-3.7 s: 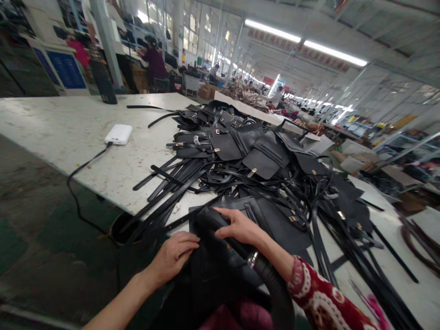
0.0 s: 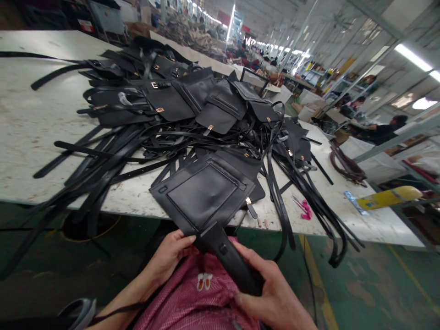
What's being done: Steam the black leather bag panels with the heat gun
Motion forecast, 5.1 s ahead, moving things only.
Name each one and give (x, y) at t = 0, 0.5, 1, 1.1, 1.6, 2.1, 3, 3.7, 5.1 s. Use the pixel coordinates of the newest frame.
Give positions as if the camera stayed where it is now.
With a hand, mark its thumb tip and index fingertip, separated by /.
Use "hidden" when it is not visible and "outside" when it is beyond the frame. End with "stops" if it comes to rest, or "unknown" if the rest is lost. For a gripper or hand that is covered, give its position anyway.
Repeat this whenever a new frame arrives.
black heat gun with hose: (232, 263) (236, 266) (242, 261) (239, 248) (260, 254) (267, 234) (263, 189) (240, 164) (286, 208)
black leather bag panel: (204, 194) (213, 195) (216, 193) (216, 192) (218, 193) (225, 191) (218, 186) (220, 182) hidden
left hand: (199, 240)/(203, 238) (217, 241)/(217, 232) (224, 248)/(223, 239) (225, 248)/(224, 239) (215, 229)/(221, 236) (211, 221)/(207, 235) (229, 178)/(235, 169) (224, 158)/(224, 153) unknown
right hand: (238, 299)/(230, 244) (237, 307)/(235, 250) (244, 300)/(239, 244) (244, 288)/(239, 235) (260, 293)/(256, 237) (262, 260)/(265, 223) (261, 189)/(263, 175) (240, 179)/(241, 151) (289, 215)/(291, 207)

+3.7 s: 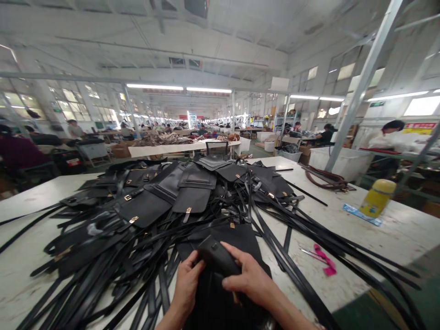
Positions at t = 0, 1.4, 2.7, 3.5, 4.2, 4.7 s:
black heat gun with hose: (223, 262) (302, 288) (315, 325) outside outside outside
black leather bag panel: (217, 286) hidden (151, 181) stops
black leather bag panel: (255, 295) (255, 295) (223, 259) (189, 311) (191, 309) (193, 312)
right hand: (228, 288)/(220, 243) (307, 307)/(308, 278) outside/(317, 312) outside outside/(222, 312) outside

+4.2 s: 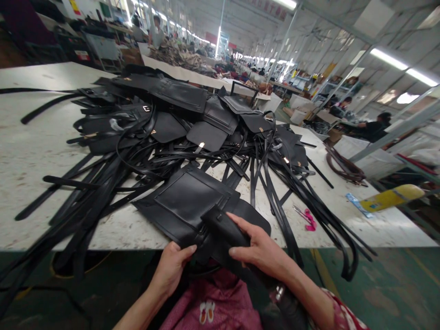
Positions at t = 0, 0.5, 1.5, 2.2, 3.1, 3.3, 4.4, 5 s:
black heat gun with hose: (228, 233) (229, 252) (231, 267) (227, 277) (255, 236) (265, 231) (253, 201) (261, 202)
left hand: (200, 247)/(203, 239) (200, 238)/(200, 240) (198, 264)/(198, 265) (201, 246)/(210, 248) (201, 238)/(205, 220) (210, 234)/(216, 225) (229, 223)/(235, 215) (236, 211)/(239, 202)
right hand: (232, 253)/(225, 216) (236, 277)/(224, 234) (243, 306)/(232, 249) (237, 318)/(227, 261) (255, 257)/(257, 222) (265, 245)/(267, 216) (246, 198)/(242, 199) (261, 199)/(254, 195)

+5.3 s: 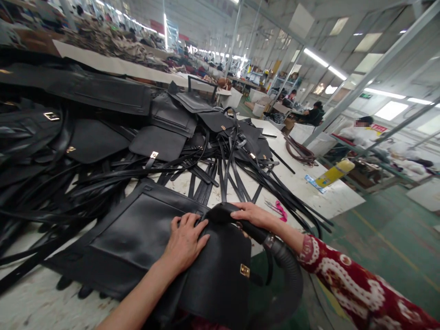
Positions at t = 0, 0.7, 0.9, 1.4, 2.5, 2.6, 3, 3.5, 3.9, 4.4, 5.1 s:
black heat gun with hose: (234, 217) (245, 225) (233, 229) (231, 228) (222, 236) (218, 235) (233, 229) (221, 221) (226, 234) (237, 220) (193, 241)
black leather bag panel: (153, 246) (155, 253) (153, 255) (153, 253) (144, 260) (144, 260) (143, 259) (142, 260) (143, 261) (149, 250) (160, 286)
left hand: (206, 235)/(209, 223) (208, 211)/(210, 210) (205, 212)/(208, 213) (207, 211)/(208, 212) (196, 219)/(199, 220) (197, 217)/(198, 219) (198, 218)/(201, 217) (202, 213)/(202, 217) (204, 212)/(206, 216) (178, 197)/(172, 203) (167, 217)/(167, 223)
right hand: (231, 216)/(222, 210) (243, 224)/(239, 207) (229, 227)/(225, 210) (231, 233)/(230, 212) (225, 241)/(217, 222) (223, 238)/(215, 219) (234, 232)/(232, 212) (220, 230)/(221, 207) (224, 237)/(221, 217) (236, 228)/(235, 204) (192, 253)/(189, 223)

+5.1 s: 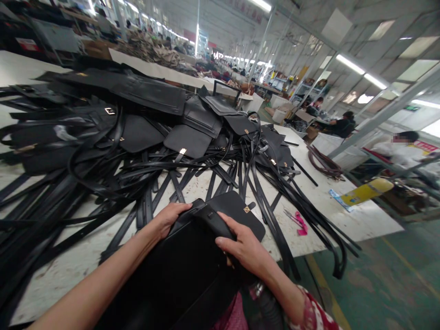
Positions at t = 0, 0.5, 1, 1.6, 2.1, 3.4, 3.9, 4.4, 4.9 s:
black heat gun with hose: (220, 231) (222, 233) (225, 237) (234, 226) (224, 231) (231, 230) (218, 219) (227, 223) (221, 242)
black leather bag panel: (186, 266) (186, 267) (186, 266) (185, 267) (185, 269) (186, 273) (182, 273) (182, 276) (183, 280)
left hand: (194, 206)/(194, 211) (197, 211)/(200, 207) (197, 210)/(198, 199) (204, 208)/(207, 207) (205, 211)/(207, 210) (202, 212)/(204, 211) (202, 210)/(204, 209) (202, 220)/(205, 212) (200, 223)/(203, 206)
right hand: (219, 241)/(216, 214) (224, 248)/(223, 218) (226, 254)/(224, 222) (232, 234)/(233, 210) (221, 232)/(219, 209) (230, 238)/(231, 212) (220, 226)/(218, 203) (226, 232)/(225, 206) (222, 254)/(218, 224)

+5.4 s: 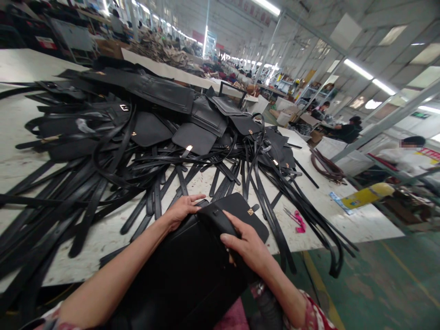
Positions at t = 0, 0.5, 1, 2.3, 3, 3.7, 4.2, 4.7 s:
black heat gun with hose: (221, 228) (238, 228) (241, 231) (220, 211) (223, 236) (172, 301) (162, 286) (148, 295)
black leather bag panel: (187, 262) (187, 263) (186, 262) (183, 266) (197, 247) (195, 242) (196, 239) (197, 238)
left hand: (205, 213)/(208, 197) (205, 216)/(209, 202) (203, 219)/(211, 207) (198, 204)/(205, 206) (188, 201)/(188, 196) (139, 286)/(138, 290) (140, 289)/(137, 295) (136, 293)/(134, 298)
right hand: (222, 236)/(221, 212) (236, 239)/(238, 213) (241, 243)/(243, 216) (217, 213)/(217, 194) (223, 256)/(224, 218) outside/(171, 277) (162, 305)/(152, 260) (141, 327)/(129, 277)

